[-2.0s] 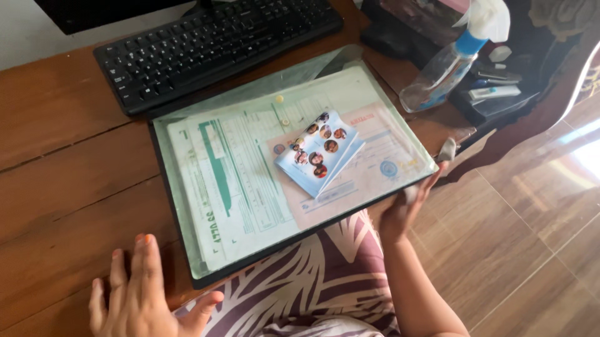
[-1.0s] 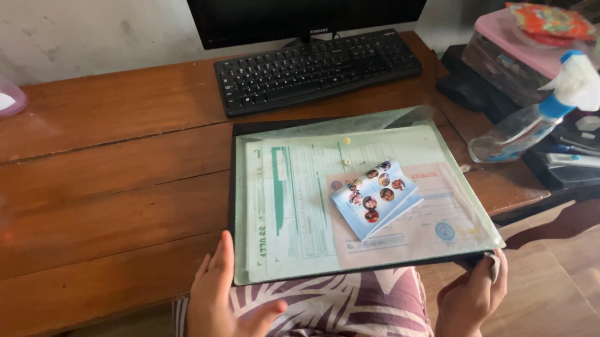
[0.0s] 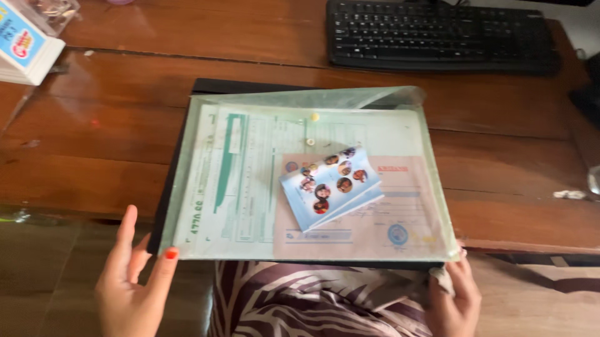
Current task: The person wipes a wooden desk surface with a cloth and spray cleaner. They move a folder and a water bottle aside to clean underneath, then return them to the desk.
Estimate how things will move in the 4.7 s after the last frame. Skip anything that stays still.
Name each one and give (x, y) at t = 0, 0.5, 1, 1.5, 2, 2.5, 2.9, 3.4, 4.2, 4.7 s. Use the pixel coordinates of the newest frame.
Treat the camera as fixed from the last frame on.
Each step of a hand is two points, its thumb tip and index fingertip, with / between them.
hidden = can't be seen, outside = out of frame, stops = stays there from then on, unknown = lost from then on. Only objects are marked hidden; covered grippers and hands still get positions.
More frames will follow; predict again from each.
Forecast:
stack of green and black document folders: (307, 176) (309, 182) (288, 188) (221, 117) (197, 28) (208, 22) (219, 27) (212, 20) (213, 38) (213, 34)
beige cleaning cloth: (439, 283) (443, 299) (436, 262) (371, 249) (325, 162) (323, 141) (323, 140) (331, 138) (381, 158) (481, 148)
left hand: (169, 254)/(135, 218) (153, 246)/(203, 238) (141, 255)/(165, 241) (18, 206)/(58, 183) (33, 54)/(68, 54) (59, 40)/(90, 47) (82, 33)/(109, 55) (108, 58)/(107, 57) (140, 93)/(93, 68) (248, 94)/(233, 56)
right hand: (438, 270)/(436, 248) (449, 243)/(416, 253) (407, 253)/(401, 249) (359, 187)/(337, 197) (293, 73)/(278, 108) (295, 50)/(282, 75) (296, 53)/(285, 75) (307, 66)/(310, 96) (350, 201)/(351, 166) (443, 180)/(436, 173)

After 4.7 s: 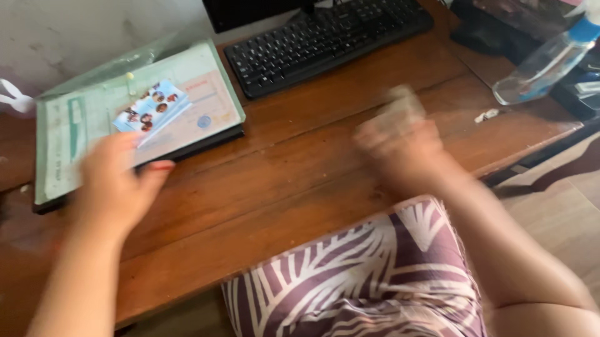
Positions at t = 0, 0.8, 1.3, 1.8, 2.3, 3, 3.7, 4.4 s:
beige cleaning cloth: (396, 114) (463, 119) (357, 64) (330, 74) (373, 70) (362, 236) (347, 99) (402, 115)
left hand: (171, 167)/(142, 143) (313, 167)/(307, 125) (296, 136)/(279, 97) (301, 122)/(276, 93) (301, 136)/(284, 100) (251, 106)/(252, 90) (259, 109)/(252, 88) (303, 148)/(300, 112)
right hand: (380, 156)/(374, 151) (403, 142)/(402, 124) (366, 85)/(350, 78) (324, 121)/(311, 100) (331, 92)/(337, 73) (369, 182)/(358, 211) (348, 118)/(336, 93) (421, 138)/(405, 130)

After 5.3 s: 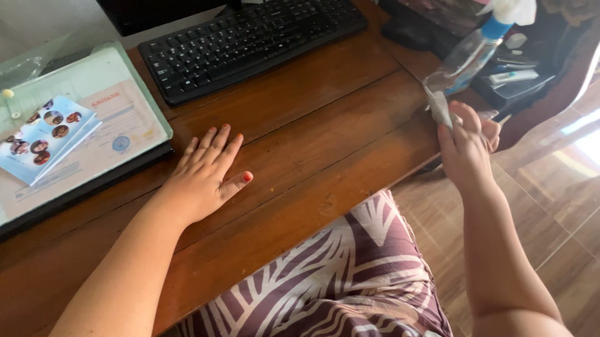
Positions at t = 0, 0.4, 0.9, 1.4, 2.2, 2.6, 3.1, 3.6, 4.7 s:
beige cleaning cloth: (443, 110) (283, 139) (356, 65) (301, 140) (217, 202) (355, 160) (293, 214) (444, 123) (322, 178)
left hand: (249, 178)/(239, 134) (243, 175)/(234, 132) (248, 178)/(236, 135) (242, 179)/(227, 136) (231, 161)/(217, 116) (268, 212)/(253, 158) (246, 254)/(227, 208) (245, 260)/(222, 214) (248, 254)/(222, 213)
right hand: (433, 131)/(431, 117) (277, 173)/(262, 157) (346, 76)/(347, 53) (313, 169)/(300, 153) (225, 241)/(208, 221) (370, 177)/(355, 162) (279, 260)/(266, 236) (456, 134)/(451, 132) (355, 186)/(340, 188)

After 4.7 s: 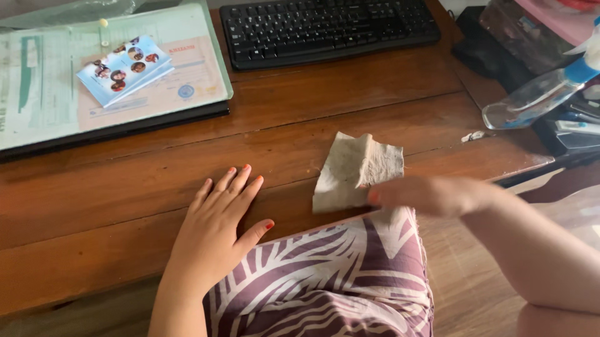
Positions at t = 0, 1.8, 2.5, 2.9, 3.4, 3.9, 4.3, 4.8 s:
beige cleaning cloth: (356, 171) (433, 132) (135, 244) (334, 90) (121, 181) (259, 226) (440, 144) (328, 130)
left hand: (270, 223)/(255, 178) (209, 227)/(189, 169) (24, 266)/outside outside outside (82, 262)/(3, 236) (231, 242)/(187, 188) (290, 228)/(262, 179)
right hand: (390, 187)/(372, 186) (452, 138)/(450, 134) (120, 300)/(94, 277) (346, 127)/(334, 131) (78, 226)/(58, 201) (289, 255)/(254, 255) (433, 171)/(425, 148) (334, 143)/(315, 124)

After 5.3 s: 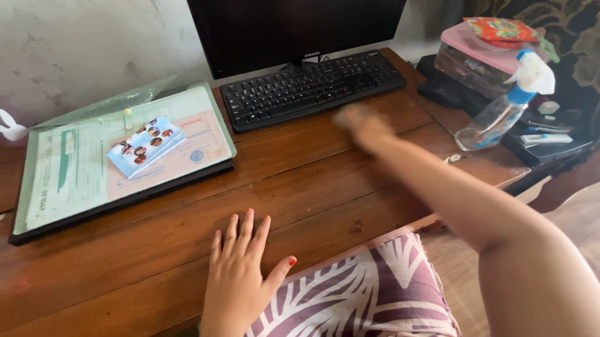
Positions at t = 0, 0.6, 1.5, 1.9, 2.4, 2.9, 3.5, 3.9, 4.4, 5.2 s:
beige cleaning cloth: (350, 117) (448, 173) (466, 174) (504, 166) (529, 150) (425, 192) (420, 177) (446, 199) (398, 202) (414, 148)
clear spray bottle with blue and white nozzle: (499, 117) (499, 117) (499, 117) (499, 117) (514, 99) (501, 99) stops
left hand: (291, 260)/(262, 217) (288, 261)/(264, 214) (380, 210)/(371, 165) (503, 137)/(486, 100) (495, 121)/(495, 86) (396, 178)/(394, 142) (338, 207)/(334, 167) (336, 210)/(335, 169) (339, 206)/(337, 167) (332, 187)/(326, 155)
right hand: (350, 117)/(341, 122) (460, 185)/(454, 177) (474, 196)/(465, 172) (512, 173)/(495, 167) (546, 150)/(529, 148) (427, 215)/(425, 187) (410, 196)/(419, 179) (458, 193)/(462, 181) (415, 221)/(415, 206) (387, 158)/(385, 149)

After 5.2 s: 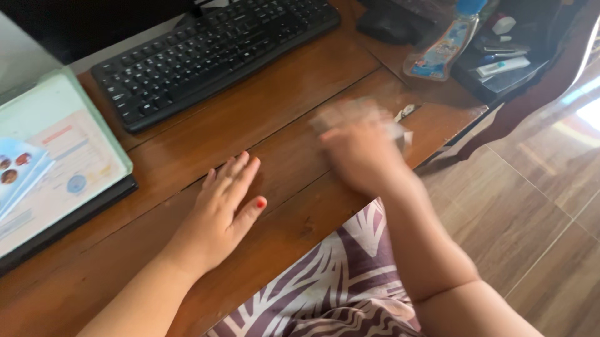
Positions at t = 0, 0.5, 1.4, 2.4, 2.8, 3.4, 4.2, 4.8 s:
beige cleaning cloth: (361, 126) (378, 162) (318, 222) (278, 249) (311, 158) outside (158, 313) (306, 210)
left hand: (265, 205)/(252, 160) (207, 174)/(183, 142) (218, 181)/(194, 146) outside/(61, 314) outside/(46, 319) outside/(42, 326) outside/(49, 325) outside/(52, 323)
right hand: (331, 144)/(328, 132) (401, 161)/(390, 173) (325, 237)/(303, 230) (280, 279)/(245, 274) (316, 179)/(311, 157) (221, 334)/outside outside/(119, 308) (326, 219)/(311, 206)

